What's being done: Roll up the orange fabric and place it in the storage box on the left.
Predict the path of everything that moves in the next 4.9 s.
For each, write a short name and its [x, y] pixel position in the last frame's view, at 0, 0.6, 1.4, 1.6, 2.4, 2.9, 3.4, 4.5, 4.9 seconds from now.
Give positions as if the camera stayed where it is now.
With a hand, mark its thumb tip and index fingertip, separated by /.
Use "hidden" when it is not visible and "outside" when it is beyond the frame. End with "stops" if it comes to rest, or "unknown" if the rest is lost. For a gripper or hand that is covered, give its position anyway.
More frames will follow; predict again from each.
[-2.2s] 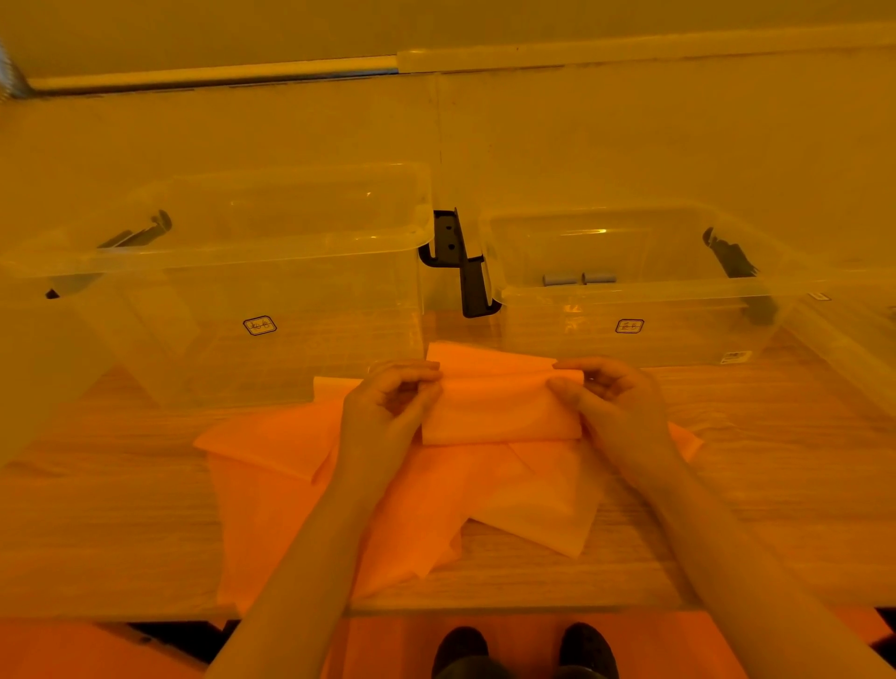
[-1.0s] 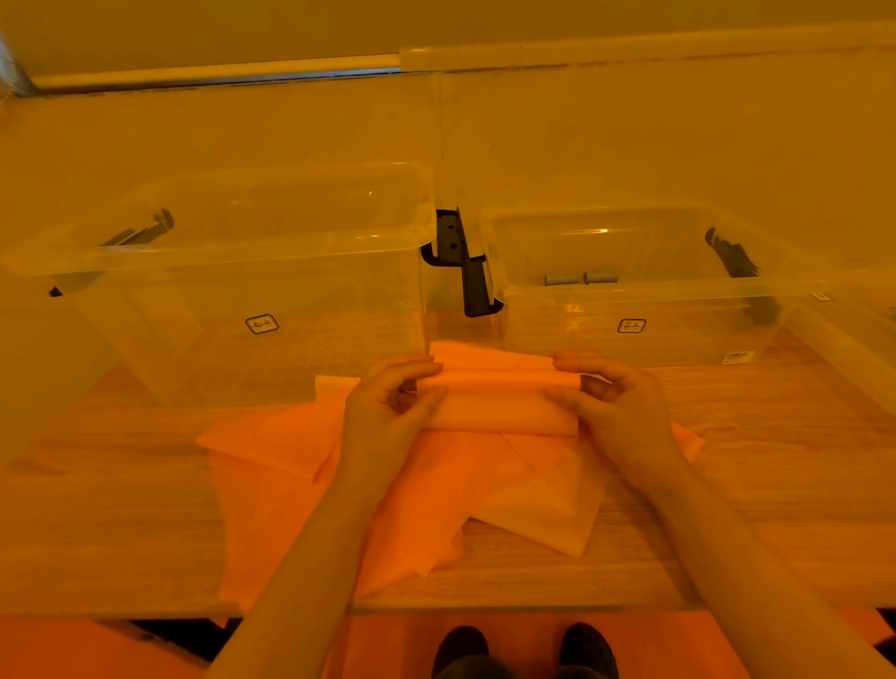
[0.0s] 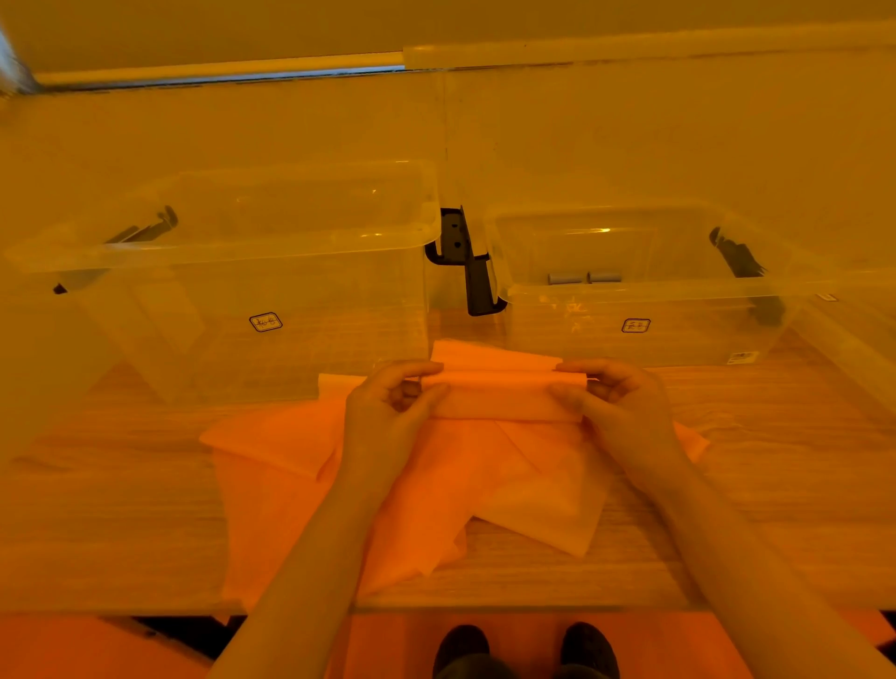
right hand: [554, 385]/[559, 363] [555, 386]/[557, 365] [546, 402]/[548, 375] [550, 395]/[553, 370] [558, 386]/[566, 353] [561, 380]/[567, 354] [552, 386]/[556, 360] [551, 392]/[557, 368] [558, 386]/[558, 374]

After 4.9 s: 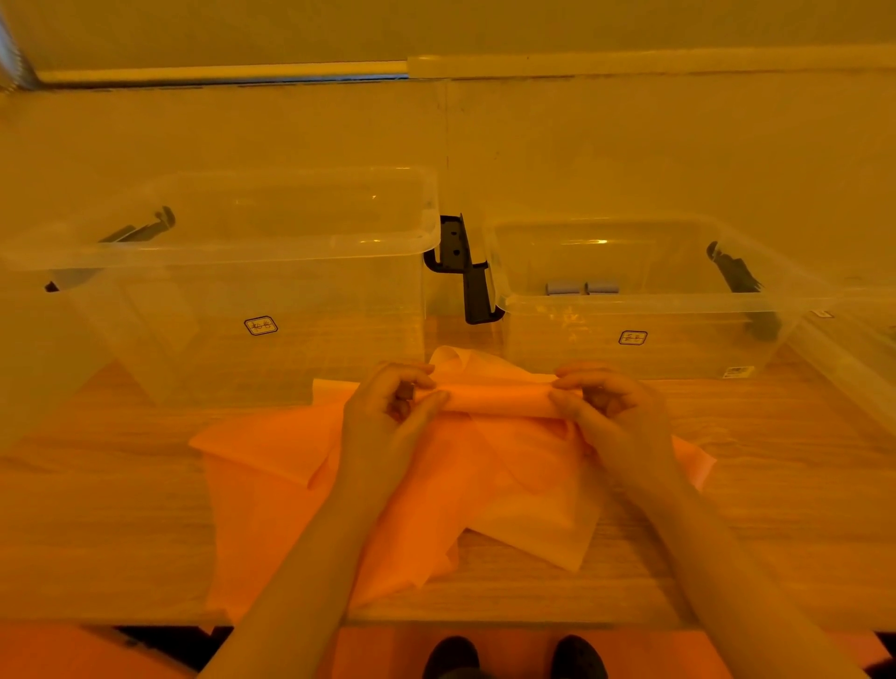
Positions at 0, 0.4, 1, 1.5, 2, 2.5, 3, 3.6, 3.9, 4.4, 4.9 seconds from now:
orange fabric strip: [498, 400] [501, 394] [514, 365] [534, 396] [537, 404] [528, 403] [524, 401] [528, 397] [534, 361] [561, 222] [539, 248]
left hand: [443, 389]/[436, 376] [441, 389]/[435, 363] [443, 359]/[445, 342] [459, 370]/[462, 356] [462, 384]/[467, 359] [460, 395]/[462, 367] [459, 385]/[459, 366] [456, 374]/[453, 345] [455, 325]/[453, 298] [434, 140]/[435, 91] [423, 132]/[421, 100]
right hand: [554, 397]/[555, 385] [550, 396]/[561, 373] [566, 372]/[567, 347] [597, 387]/[608, 365] [596, 400]/[600, 380] [587, 400]/[587, 374] [590, 385]/[594, 370] [592, 373]/[598, 340] [596, 319]/[603, 290] [622, 93]/[633, 58] [617, 136]/[624, 120]

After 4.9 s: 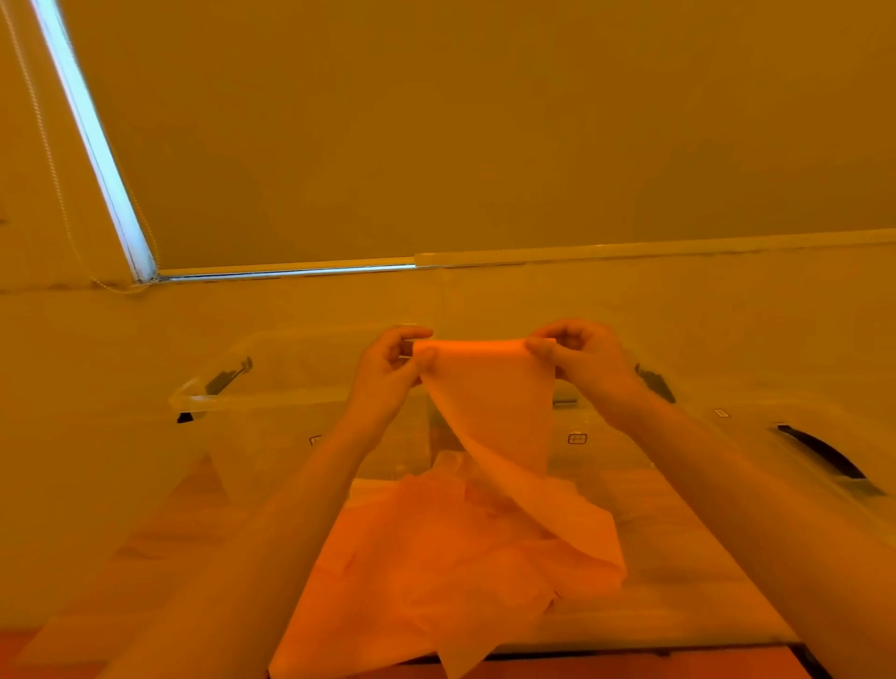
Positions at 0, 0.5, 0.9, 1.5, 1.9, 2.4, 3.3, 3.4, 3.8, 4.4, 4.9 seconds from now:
orange fabric strip: [494, 399] [506, 445] [511, 455] [511, 462] [511, 467] [514, 466] [525, 458] [524, 457] [532, 443] [542, 447] [541, 446]
left hand: [431, 343]/[430, 328] [448, 407]/[447, 397] [455, 424]/[454, 405] [457, 431]/[453, 414] [457, 433]/[455, 425] [461, 437]/[458, 425] [463, 431]/[459, 420] [462, 426]/[457, 417] [465, 406]/[460, 398] [475, 397]/[476, 387] [474, 396]/[471, 388]
right hand: [528, 342]/[530, 337] [546, 401]/[548, 389] [548, 419]/[553, 406] [544, 435]/[546, 420] [548, 427]/[548, 418] [551, 427]/[553, 416] [547, 426]/[550, 410] [549, 426]/[550, 409] [554, 402]/[557, 387] [565, 393]/[568, 385] [563, 404]/[566, 383]

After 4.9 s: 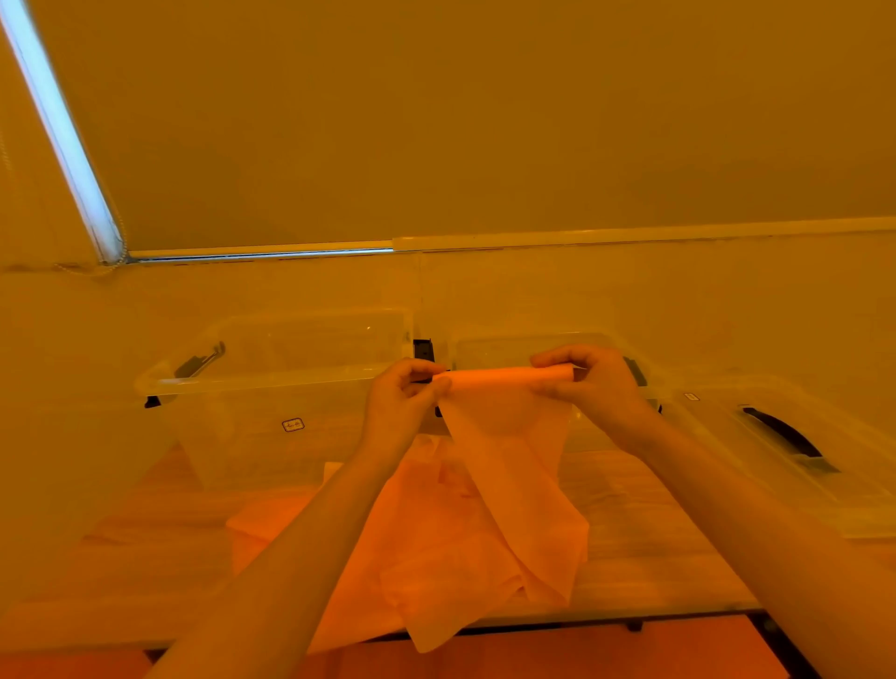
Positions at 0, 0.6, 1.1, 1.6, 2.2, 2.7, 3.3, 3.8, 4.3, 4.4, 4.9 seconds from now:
orange fabric strip: [510, 426] [510, 427] [502, 433] [502, 438] [505, 442] [506, 444] [497, 449] [501, 453] stops
left hand: [444, 377]/[442, 368] [442, 382]/[439, 367] [432, 379]/[434, 367] [439, 385]/[440, 375] [451, 387]/[450, 373] [446, 381]/[450, 375] [449, 402]/[446, 386] [455, 409]/[454, 392] [455, 406]/[456, 392] [456, 405]/[456, 391] [447, 403]/[455, 388]
right hand: [532, 384]/[534, 363] [525, 376]/[532, 358] [525, 386]/[527, 370] [530, 391]/[531, 376] [534, 390]/[537, 376] [534, 389]/[539, 377] [523, 400]/[526, 390] [525, 401]/[527, 391] [522, 414]/[526, 395] [522, 415]/[525, 395] [528, 409]/[533, 389]

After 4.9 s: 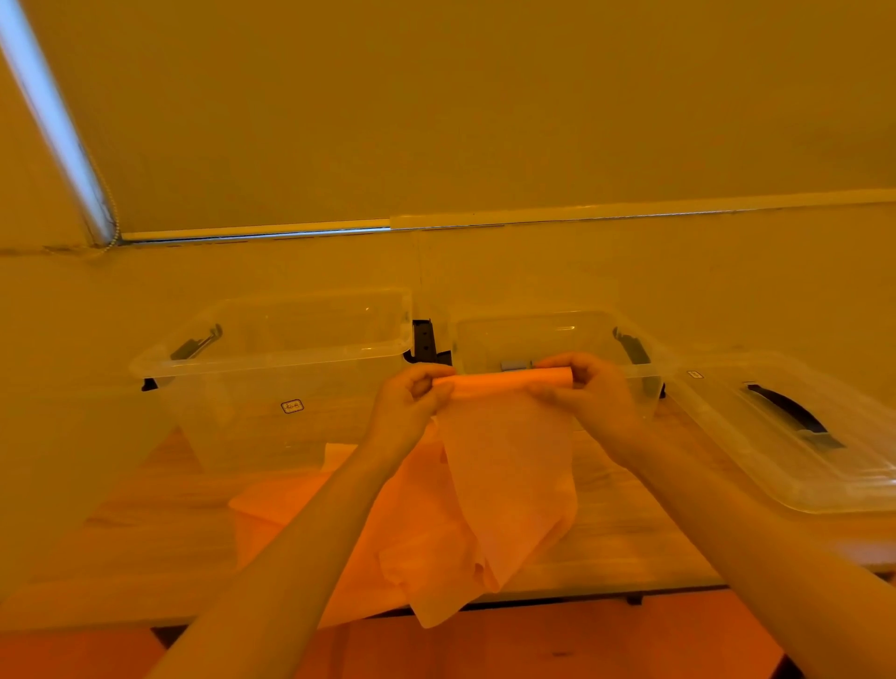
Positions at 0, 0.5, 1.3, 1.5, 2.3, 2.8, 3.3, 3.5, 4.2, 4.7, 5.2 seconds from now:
orange fabric strip: [508, 433] [509, 435] [507, 435] [505, 435] [502, 438] [498, 439] [494, 442] [493, 444] [494, 453] [498, 450] [499, 442]
left hand: [448, 381]/[455, 366] [457, 387]/[456, 367] [459, 389]/[458, 370] [454, 382]/[455, 368] [454, 381]/[457, 369] [458, 382]/[458, 372] [462, 393]/[460, 371] [456, 384]/[459, 372] [461, 390]/[461, 372] [462, 392]/[462, 374] [462, 398]/[463, 371]
right hand: [530, 386]/[536, 366] [536, 386]/[538, 363] [538, 381]/[542, 368] [538, 392]/[541, 367] [534, 393]/[539, 373] [532, 391]/[535, 378] [530, 386]/[531, 382] [528, 400]/[528, 377] [528, 398]/[531, 377] [523, 398]/[526, 383] [527, 408]/[531, 381]

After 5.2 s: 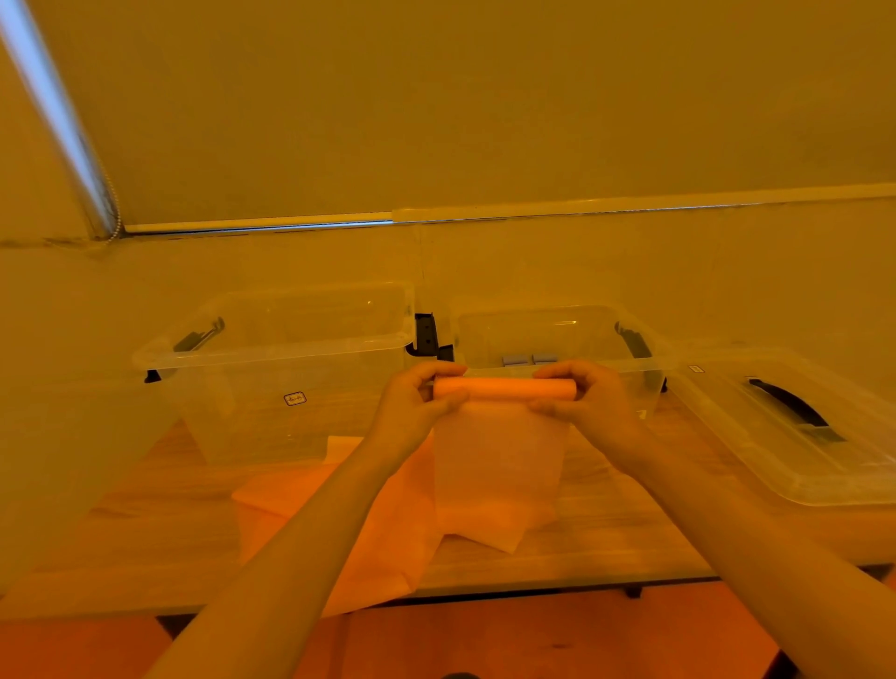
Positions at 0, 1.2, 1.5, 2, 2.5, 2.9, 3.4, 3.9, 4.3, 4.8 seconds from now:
orange fabric strip: [501, 434] [502, 425] [504, 419] [501, 412] [503, 411] [506, 400] [506, 392] [499, 378] [486, 368] [442, 351]
left hand: [465, 390]/[465, 364] [474, 393]/[470, 371] [472, 399]/[468, 375] [469, 392]/[469, 373] [471, 389]/[472, 377] [472, 392]/[472, 377] [476, 401]/[478, 377] [470, 400]/[476, 369] [457, 393]/[463, 364] [422, 387]/[424, 347]
right hand: [530, 400]/[534, 373] [534, 388]/[535, 378] [530, 390]/[533, 377] [528, 391]/[531, 378] [526, 398]/[532, 379] [529, 404]/[535, 383] [535, 387]/[543, 371] [530, 377]/[537, 356] [508, 374]/[519, 339] [455, 336]/[475, 305]

